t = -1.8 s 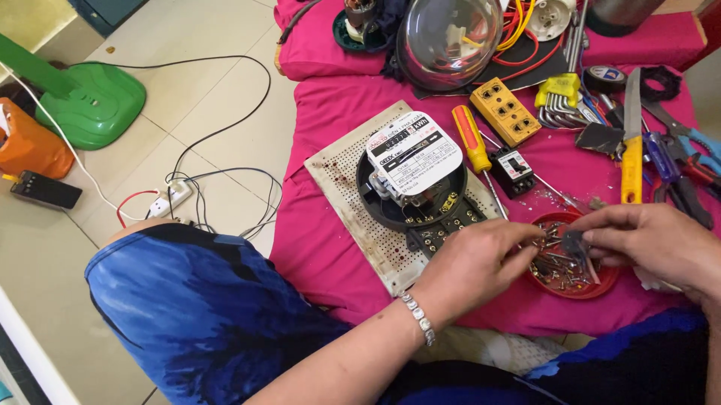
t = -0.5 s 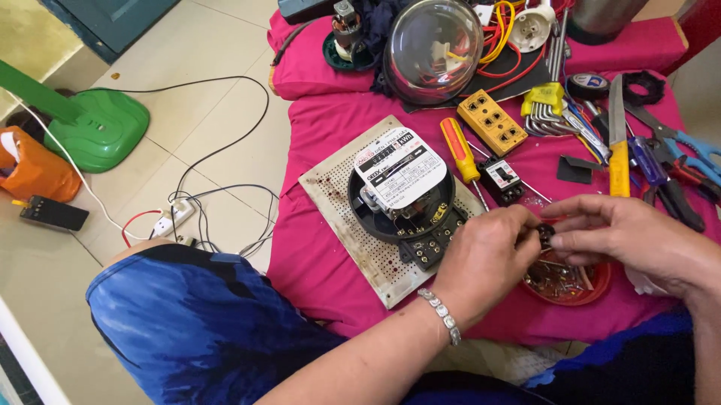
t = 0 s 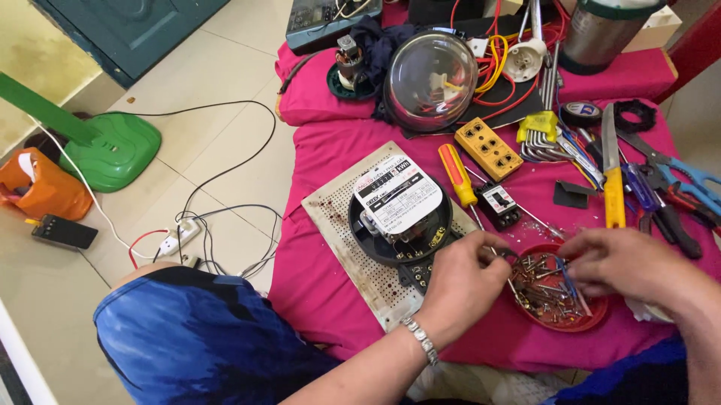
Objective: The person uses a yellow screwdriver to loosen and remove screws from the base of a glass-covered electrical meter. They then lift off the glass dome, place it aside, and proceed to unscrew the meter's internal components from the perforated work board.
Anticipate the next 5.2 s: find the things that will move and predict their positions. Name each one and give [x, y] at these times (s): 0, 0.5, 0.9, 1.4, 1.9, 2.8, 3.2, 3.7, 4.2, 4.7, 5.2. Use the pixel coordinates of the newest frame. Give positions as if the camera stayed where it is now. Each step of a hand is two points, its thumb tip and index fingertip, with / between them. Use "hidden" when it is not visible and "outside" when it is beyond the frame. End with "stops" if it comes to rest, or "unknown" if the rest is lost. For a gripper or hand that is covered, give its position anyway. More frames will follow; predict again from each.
small black mounting bracket: [504, 253] [498, 251] [496, 250] [496, 249] [496, 248] [495, 249] [495, 248] [485, 235] [485, 211] [404, 136] [364, 153]
small metal screw: hidden hidden hidden hidden hidden hidden [523, 239] [504, 235] [493, 203] [415, 170] [362, 147]
left hand: [499, 266]/[502, 251] [491, 262]/[495, 251] [491, 262]/[495, 251] [489, 261]/[495, 249] [490, 260]/[494, 249] [487, 261]/[493, 250] [489, 261]/[494, 243] [483, 246]/[486, 234] [482, 246]/[470, 218] [328, 177]/[328, 166] [345, 164]/[345, 154]
right hand: [577, 275]/[564, 262] [551, 270]/[546, 267] [546, 265]/[546, 264] [540, 256]/[551, 260] [553, 256]/[558, 261] [527, 260]/[542, 264] [542, 240]/[532, 231] [521, 248]/[513, 234] [508, 204]/[503, 192] [411, 133]/[414, 121] [369, 147]/[365, 138]

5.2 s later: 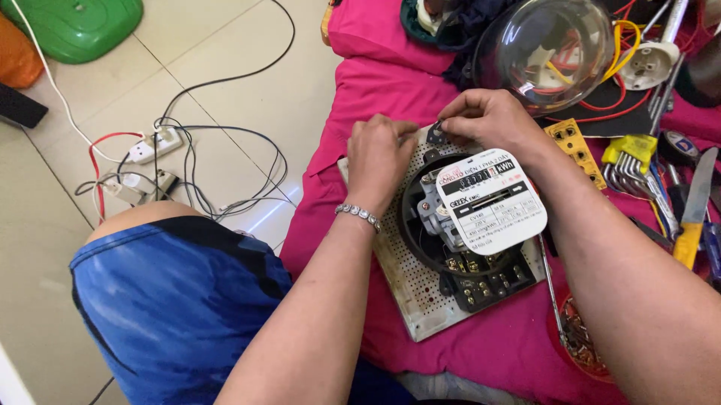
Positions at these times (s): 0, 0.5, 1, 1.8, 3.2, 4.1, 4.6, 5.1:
small metal screw: [436, 127] [430, 135] [429, 136] [427, 134] hidden hidden hidden [425, 142]
right hand: [446, 130]/[443, 116] [437, 134]/[434, 124] [438, 135]/[436, 125] [437, 138]/[439, 124] [426, 133]/[440, 128] [427, 127]/[437, 131] [425, 125]/[444, 135] [563, 179]/[566, 194]

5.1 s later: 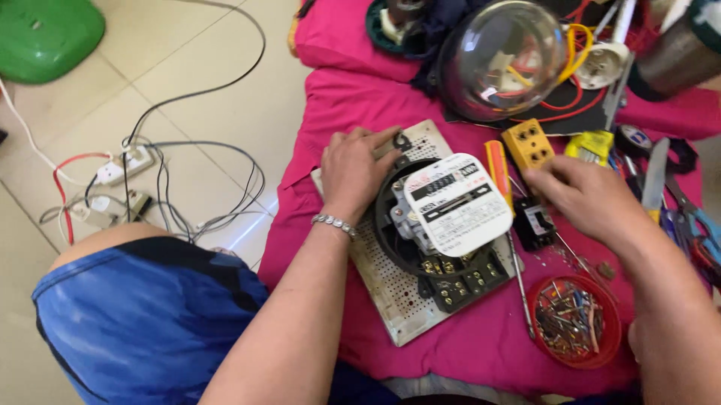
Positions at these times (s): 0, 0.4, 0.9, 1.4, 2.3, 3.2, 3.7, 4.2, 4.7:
yellow and red screwdriver: [504, 197] [504, 197] [499, 187] [532, 160] [478, 11] [467, 16] [467, 14] [464, 10] [439, 13]
right hand: [533, 177]/[537, 192] [593, 232]/[597, 234] [489, 192]/[517, 188] [523, 138]/[529, 115] [465, 25]/outside [453, 26]/outside [453, 21]/outside [449, 21]/outside [402, 22]/outside

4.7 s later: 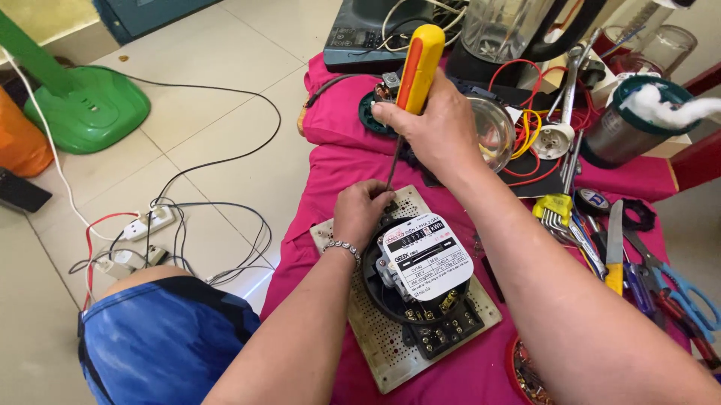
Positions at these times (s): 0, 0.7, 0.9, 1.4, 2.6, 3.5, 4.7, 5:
electric meter with white faceplate: [422, 275] [422, 275] [422, 275] [422, 275] [422, 275] [422, 275] [583, 228] [583, 226]
yellow and red screwdriver: [409, 104] [392, 105] [395, 106] [397, 106] [392, 104] stops
right hand: [381, 111]/[411, 91] [379, 157]/[381, 143] [379, 155]/[382, 159] [386, 167]/[381, 160] [382, 153]/[382, 142] [468, 273]/[466, 270] [619, 250]/[625, 256] [622, 244]/[626, 253]

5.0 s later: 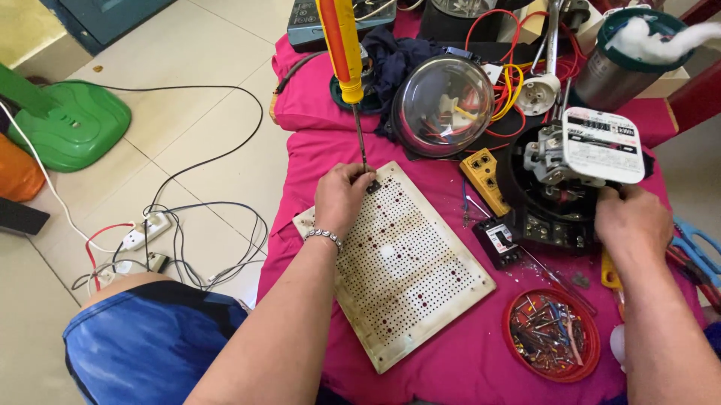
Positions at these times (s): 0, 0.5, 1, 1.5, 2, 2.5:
electric meter with white faceplate: [568, 178] [582, 185] [574, 194] stops
yellow and red screwdriver: [349, 79] [349, 76] [348, 76] [349, 74] [363, 82] [359, 89]
right hand: [612, 192]/[617, 201] [605, 196]/[611, 207] [601, 208]/[604, 203] [603, 247]/[611, 267] [431, 96]/[418, 103] [350, 131]/[346, 106]

